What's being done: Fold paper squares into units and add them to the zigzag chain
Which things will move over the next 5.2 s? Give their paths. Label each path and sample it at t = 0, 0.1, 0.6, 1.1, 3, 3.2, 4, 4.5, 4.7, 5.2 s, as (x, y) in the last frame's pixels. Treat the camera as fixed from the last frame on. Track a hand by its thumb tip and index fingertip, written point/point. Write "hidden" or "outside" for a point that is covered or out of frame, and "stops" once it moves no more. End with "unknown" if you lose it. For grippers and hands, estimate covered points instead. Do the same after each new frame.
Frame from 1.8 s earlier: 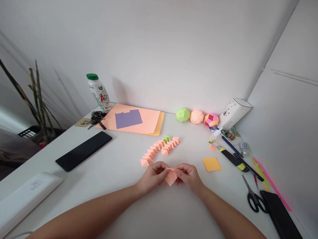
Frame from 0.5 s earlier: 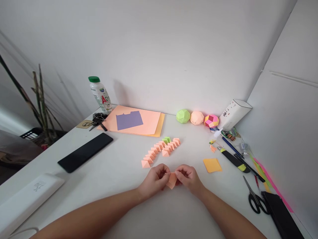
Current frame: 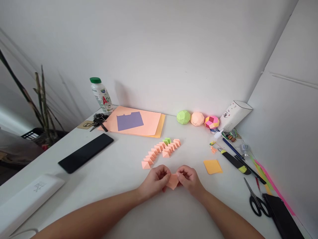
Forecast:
small peach paper square: (173, 182) (172, 183) (172, 176) (174, 173) (172, 170) (172, 171) (175, 176) (174, 173) stops
left hand: (171, 174)/(168, 178) (172, 176)/(169, 179) (170, 168)/(165, 173) (170, 169)/(168, 174) (173, 175)/(172, 164) (175, 177)/(175, 167) (172, 180)/(177, 172) (171, 174)/(175, 168) (172, 177)/(176, 169) (172, 175)/(176, 171)
right hand: (176, 174)/(178, 178) (175, 176)/(176, 179) (183, 165)/(184, 170) (179, 168)/(181, 173) unknown

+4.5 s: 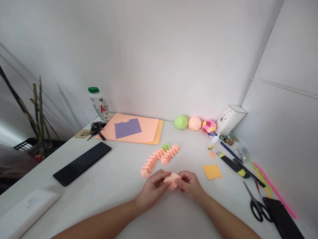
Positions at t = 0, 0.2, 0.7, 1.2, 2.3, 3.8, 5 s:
left hand: (170, 181)/(174, 175) (171, 184)/(175, 176) (171, 182)/(175, 178) (173, 181)/(177, 187) (172, 183)/(173, 191) (173, 183)/(174, 186) (171, 179)/(169, 186)
right hand: (176, 180)/(179, 184) (174, 181)/(179, 186) (175, 180)/(176, 184) (175, 180)/(177, 177) (176, 179)/(177, 182) (175, 182)/(173, 182) (174, 181)/(172, 182)

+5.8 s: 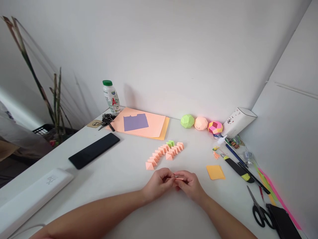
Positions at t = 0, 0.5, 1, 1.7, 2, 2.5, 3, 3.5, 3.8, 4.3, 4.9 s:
small peach paper square: (178, 179) (176, 181) (176, 179) (175, 176) (177, 177) (176, 185) (176, 186) (175, 185) (176, 180) stops
left hand: (175, 179)/(173, 183) (175, 177)/(173, 181) (171, 176)/(169, 179) (171, 172)/(167, 175) (175, 174)/(170, 179) (176, 178)/(174, 177) (175, 177)/(180, 173) (176, 177)/(173, 176) (176, 177)/(179, 173) (178, 179)/(182, 180) (176, 176)/(178, 183)
right hand: (175, 180)/(173, 176) (177, 179)/(176, 177) (183, 173)/(184, 177) (183, 171)/(184, 176) (180, 173)/(180, 173) (179, 174)/(182, 180) (179, 176)/(178, 180) (178, 175)/(182, 183) (176, 179)/(183, 185) (177, 178)/(181, 185) (180, 175)/(181, 174)

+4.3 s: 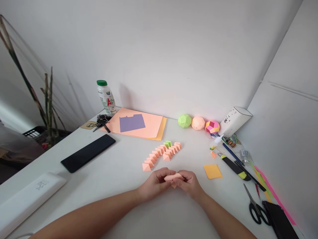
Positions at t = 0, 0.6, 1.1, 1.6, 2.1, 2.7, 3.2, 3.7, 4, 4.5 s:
left hand: (176, 179)/(179, 180) (174, 177)/(175, 184) (174, 178)/(180, 176) (173, 177)/(179, 177) (174, 178)/(177, 184) (175, 178)/(175, 179) (174, 176)/(172, 180) stops
right hand: (175, 179)/(179, 186) (177, 175)/(178, 175) (176, 176)/(177, 177) (176, 176)/(177, 178) (176, 177)/(178, 180) (178, 175)/(178, 179) (176, 177)/(172, 177) (176, 177)/(173, 178) (176, 177)/(171, 174) (175, 178)/(170, 178)

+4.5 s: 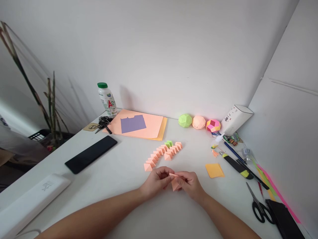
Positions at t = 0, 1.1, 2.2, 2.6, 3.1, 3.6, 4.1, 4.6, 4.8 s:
left hand: (174, 175)/(174, 177) (175, 176)/(173, 180) (172, 172)/(169, 177) (175, 176)/(171, 181) (173, 175)/(169, 180) (171, 178)/(168, 181) (172, 179)/(168, 181) (174, 173)/(171, 170) (172, 172)/(170, 169)
right hand: (176, 177)/(171, 178) (176, 178)/(179, 190) (177, 176)/(177, 184) (177, 177)/(176, 187) (177, 177)/(175, 176) (180, 178)/(183, 181) (177, 179)/(180, 185) (178, 176)/(178, 178) (180, 173)/(178, 172)

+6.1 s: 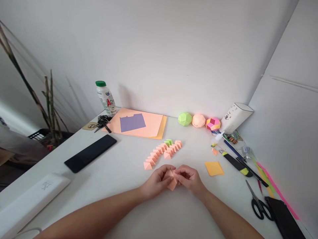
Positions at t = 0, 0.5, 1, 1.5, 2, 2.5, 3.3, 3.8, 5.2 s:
small peach paper square: (172, 181) (172, 181) (171, 182) (171, 182) (172, 182) (171, 182) (172, 182) (173, 184) (174, 174)
left hand: (174, 177)/(175, 170) (174, 177)/(175, 170) (174, 176)/(176, 171) (174, 174)/(174, 170) (173, 173)/(174, 176) (174, 173)/(176, 179) (174, 175)/(175, 180) (174, 177)/(170, 186) (172, 171)/(169, 177)
right hand: (177, 176)/(176, 176) (176, 176)/(175, 176) (176, 176)/(174, 175) (175, 178)/(171, 175) (176, 176)/(173, 176) (176, 175)/(174, 177) (175, 175)/(174, 179) (176, 178)/(178, 183) (176, 178)/(178, 180)

